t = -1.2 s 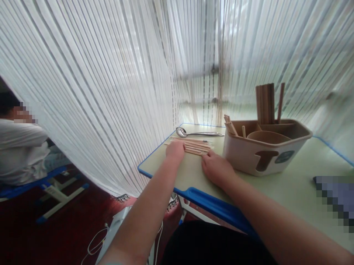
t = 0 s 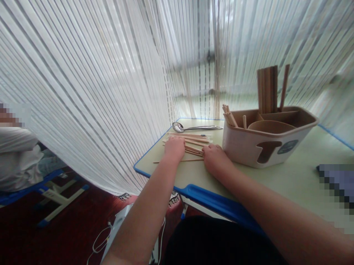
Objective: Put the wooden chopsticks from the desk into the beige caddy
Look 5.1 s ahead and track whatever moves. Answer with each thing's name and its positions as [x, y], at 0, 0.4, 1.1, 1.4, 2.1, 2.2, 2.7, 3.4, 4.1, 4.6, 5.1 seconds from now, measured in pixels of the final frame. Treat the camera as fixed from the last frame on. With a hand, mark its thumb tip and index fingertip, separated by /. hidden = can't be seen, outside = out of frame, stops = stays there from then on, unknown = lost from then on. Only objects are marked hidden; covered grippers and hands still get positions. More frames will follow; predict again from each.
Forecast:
light wooden chopstick: [189, 152] [188, 153] [189, 148] [187, 151] [223, 128] [228, 125] [224, 126] [252, 100] hidden hidden hidden
pile of light wooden chopsticks: [191, 144] [189, 143] [190, 143] [186, 140] stops
left hand: [182, 143]/[184, 145] [176, 142]/[178, 138] [175, 145]/[179, 145] [176, 146]/[178, 147] [196, 140]/[202, 141] [200, 140]/[205, 140] [203, 140]/[207, 138] [232, 119]/[225, 109] [229, 118]/[229, 109] [232, 112]/[228, 105] [242, 112]/[232, 105]
right hand: [207, 151]/[204, 154] [205, 148]/[202, 149] [201, 156]/[201, 156] [202, 160]/[200, 162] [257, 107]/[250, 103] [268, 100]/[263, 99] [247, 109]/[242, 116] [247, 111]/[238, 117] [251, 113]/[244, 106] [238, 121]/[237, 119] [247, 121]/[245, 123]

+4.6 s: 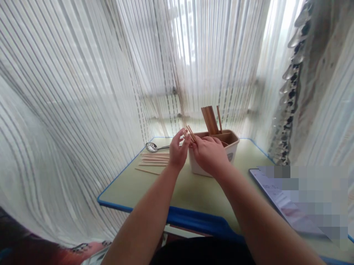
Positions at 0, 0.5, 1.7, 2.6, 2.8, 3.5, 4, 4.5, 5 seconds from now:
light wooden chopstick: [149, 172] [149, 172] [158, 168] [158, 161] [158, 160] [203, 140] [209, 132] hidden hidden
left hand: [189, 136]/[188, 130] [195, 137]/[190, 130] [140, 164]/[141, 160] [143, 161]/[146, 161] [148, 161]/[150, 162] [173, 149]/[171, 142] [188, 138]/[187, 134] [191, 144]/[189, 137] [193, 140]/[195, 135]
right hand: [193, 143]/[194, 140] [199, 143]/[199, 143] [175, 168]/[177, 171] [170, 164]/[169, 163] [172, 162]/[171, 161] [232, 133]/[227, 128] [212, 128]/[213, 121] [197, 141]/[197, 145] [202, 142]/[201, 145]

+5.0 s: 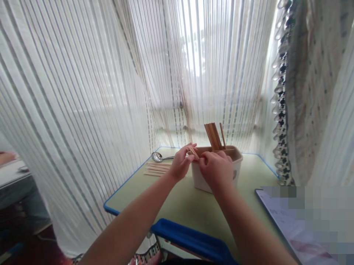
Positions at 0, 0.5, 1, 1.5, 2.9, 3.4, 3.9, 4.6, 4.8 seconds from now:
pile of light wooden chopsticks: [159, 169] [159, 169] [159, 169] [159, 169] [159, 169] [159, 169] [159, 169] [163, 176] [161, 177]
left hand: [195, 155]/[198, 150] [198, 142]/[195, 146] [203, 143]/[203, 147] [206, 139]/[200, 144] [194, 155]/[186, 151] [156, 174]/[158, 168] [154, 178]/[158, 177] [172, 171]/[166, 165] [173, 172]/[165, 164]
right hand: [205, 158]/[204, 160] [205, 158]/[206, 163] [207, 157]/[207, 161] [208, 157]/[207, 161] [207, 157]/[208, 162] [173, 189]/[169, 180] [173, 189]/[173, 187] [171, 190]/[175, 184] [172, 192]/[175, 188]

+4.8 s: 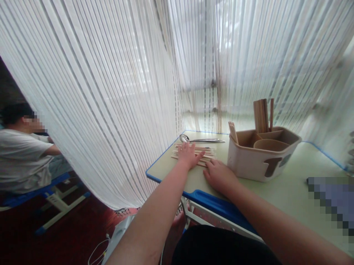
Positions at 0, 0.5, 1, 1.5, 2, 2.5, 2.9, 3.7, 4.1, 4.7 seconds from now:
pair of light wooden chopsticks: hidden hidden [203, 164] [216, 167] [237, 175] [233, 175] [234, 178] [244, 163] [301, 98] [245, 123]
beige utensil caddy: [262, 155] [262, 155] [262, 155] [262, 155] [262, 155] [262, 155] [262, 155] [262, 155] [258, 153] [253, 152]
left hand: [204, 152]/[194, 144] [201, 154]/[193, 153] [196, 152]/[194, 152] [189, 146]/[190, 149] [210, 158]/[212, 158] [206, 159]/[206, 156] [211, 163]/[209, 157] [229, 141]/[223, 135] [253, 164]/[238, 141] [237, 150]/[229, 134]
right hand: [204, 169]/[206, 167] [205, 168]/[204, 164] [211, 165]/[211, 167] [244, 174]/[239, 175] [274, 193]/[265, 188] [265, 198]/[260, 196] [267, 202]/[265, 200] [268, 192]/[261, 190] [304, 120]/[297, 120] [266, 141]/[261, 141]

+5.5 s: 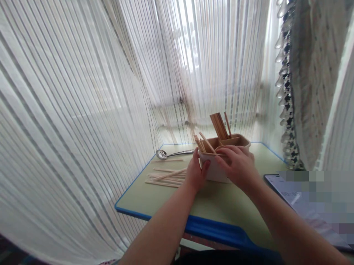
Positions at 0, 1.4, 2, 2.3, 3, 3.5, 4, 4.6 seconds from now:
pair of light wooden chopsticks: [209, 145] [224, 141] [223, 143] [230, 144] [242, 144] stops
left hand: [208, 162]/[198, 148] [212, 163]/[201, 149] [212, 163]/[202, 150] [210, 161]/[203, 151] [200, 158]/[198, 154] [169, 178]/[169, 174] [165, 180]/[168, 179] [160, 182]/[164, 185]
right hand: [216, 157]/[217, 153] [224, 150]/[223, 153] [222, 150]/[222, 154] [221, 152]/[224, 151] unknown

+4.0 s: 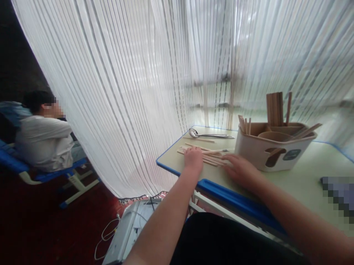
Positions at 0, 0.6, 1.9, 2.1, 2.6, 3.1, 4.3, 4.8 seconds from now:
wrapped chopsticks with dark tip: [207, 153] [214, 151] [224, 143] [224, 143] [212, 145] [210, 145] [205, 156] [206, 156]
left hand: [198, 152]/[200, 152] [196, 151]/[199, 155] [195, 144]/[195, 142] [195, 144]/[194, 143] [187, 143]/[186, 142] [184, 143]/[183, 142] [185, 141]/[184, 142] [188, 141]/[188, 143]
right hand: [224, 166]/[220, 161] [227, 157]/[224, 155] [258, 140]/[256, 142] [258, 140]/[255, 142] [240, 148]/[239, 150] [243, 150]/[240, 146] [228, 174]/[229, 176] [225, 175]/[230, 180]

